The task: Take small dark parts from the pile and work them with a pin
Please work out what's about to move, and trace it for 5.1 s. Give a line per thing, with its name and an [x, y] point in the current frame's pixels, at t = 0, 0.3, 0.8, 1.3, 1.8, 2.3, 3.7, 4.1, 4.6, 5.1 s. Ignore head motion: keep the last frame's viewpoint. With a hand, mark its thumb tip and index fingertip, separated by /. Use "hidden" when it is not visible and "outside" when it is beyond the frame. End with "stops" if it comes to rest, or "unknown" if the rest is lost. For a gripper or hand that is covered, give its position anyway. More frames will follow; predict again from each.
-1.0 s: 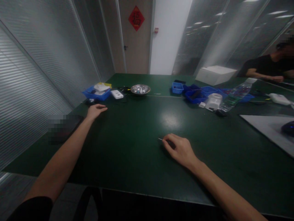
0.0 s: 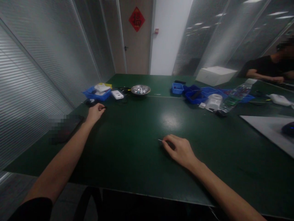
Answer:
thin metal pin: [160, 140] [161, 140] [160, 140] [160, 142] [158, 142] [157, 142] [157, 144] [155, 143] [153, 141] [154, 148]
small black plastic part: [105, 108] [104, 108] [108, 109] [152, 141] [152, 141] [152, 142] [152, 141] [151, 141] [150, 141] [152, 143]
left hand: [105, 110]/[105, 107] [105, 110]/[105, 107] [111, 111]/[112, 111] [152, 144]/[157, 139] [154, 145]/[157, 143] stops
right hand: [165, 142]/[164, 143] [165, 142]/[164, 143] [165, 142]/[164, 143] [164, 144]/[164, 145] [162, 144]/[162, 145] [161, 144]/[161, 145] [160, 146]/[162, 148] [158, 146]/[161, 148] [156, 144]/[156, 145] [157, 150]/[158, 151]

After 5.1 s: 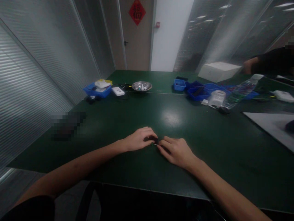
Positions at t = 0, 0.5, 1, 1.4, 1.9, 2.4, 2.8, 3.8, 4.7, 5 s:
thin metal pin: [156, 145] [161, 137] [165, 132] [164, 133] [163, 133] [163, 134] [160, 136] stops
small black plastic part: [154, 140] [152, 130] [147, 135] [108, 106] [106, 107] [106, 107] [106, 107] [107, 107] [109, 108] [129, 113]
left hand: [154, 142]/[158, 140] [151, 133]/[156, 128] [143, 136]/[151, 132] [109, 109]/[109, 102] [100, 107]/[102, 104] [101, 107]/[101, 107] [104, 106]/[104, 104] [107, 106]/[107, 105] [108, 108]/[109, 108] [128, 115]/[130, 114]
right hand: [160, 147]/[161, 148] [164, 139]/[165, 141] [167, 135]/[167, 137] [167, 136]/[167, 138] [166, 136]/[166, 138] [166, 136]/[166, 138] [163, 138]/[163, 140] [163, 139]/[163, 141] [163, 139]/[163, 142] [162, 139]/[163, 139]

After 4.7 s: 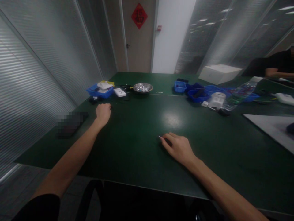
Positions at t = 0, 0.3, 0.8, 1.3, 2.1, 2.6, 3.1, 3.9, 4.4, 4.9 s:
small black plastic part: [111, 108] [130, 113] [154, 134] [154, 136] [154, 136] [122, 108] [111, 106] [111, 106] [111, 106] hidden
left hand: [110, 108]/[111, 108] [129, 115]/[131, 115] [154, 137]/[157, 135] [156, 139]/[158, 137] [153, 140]/[158, 137] [121, 110]/[124, 108] [109, 109]/[107, 108] [111, 104]/[110, 102] [112, 106]/[111, 104] unknown

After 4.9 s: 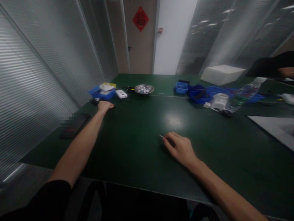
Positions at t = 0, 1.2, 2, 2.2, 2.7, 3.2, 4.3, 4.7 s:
thin metal pin: [162, 136] [154, 137] [160, 137] stops
small black plastic part: hidden [151, 136] [113, 106] stops
right hand: [164, 139]/[165, 141] [158, 140]/[158, 141] [164, 140]/[164, 141] stops

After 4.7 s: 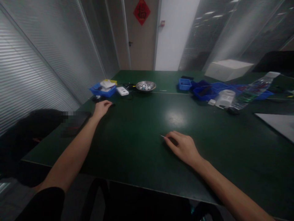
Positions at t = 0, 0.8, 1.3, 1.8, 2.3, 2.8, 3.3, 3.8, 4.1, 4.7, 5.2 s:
small black plastic part: [113, 104] [156, 136] [156, 136] [155, 136] [146, 130] [133, 119] [122, 111] [115, 106] stops
left hand: [111, 105]/[112, 104] [157, 140]/[159, 138] [158, 141]/[160, 138] [159, 141]/[160, 139] [142, 128]/[149, 129] [128, 120]/[131, 117] [120, 114]/[123, 110] [108, 107]/[111, 103] [110, 104]/[110, 104] [111, 101]/[112, 100] [110, 102]/[110, 101]

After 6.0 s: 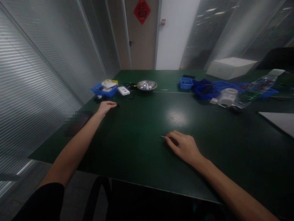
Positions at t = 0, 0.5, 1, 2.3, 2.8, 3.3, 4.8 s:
small black plastic part: [117, 106] [116, 105] [117, 105] [156, 137] [158, 139] [157, 138] [155, 139]
left hand: [117, 106]/[116, 104] [117, 106]/[118, 105] [117, 106]/[118, 106] [160, 143]/[162, 140] [159, 142]/[162, 140] [159, 143]/[162, 139] [153, 139]/[158, 138]

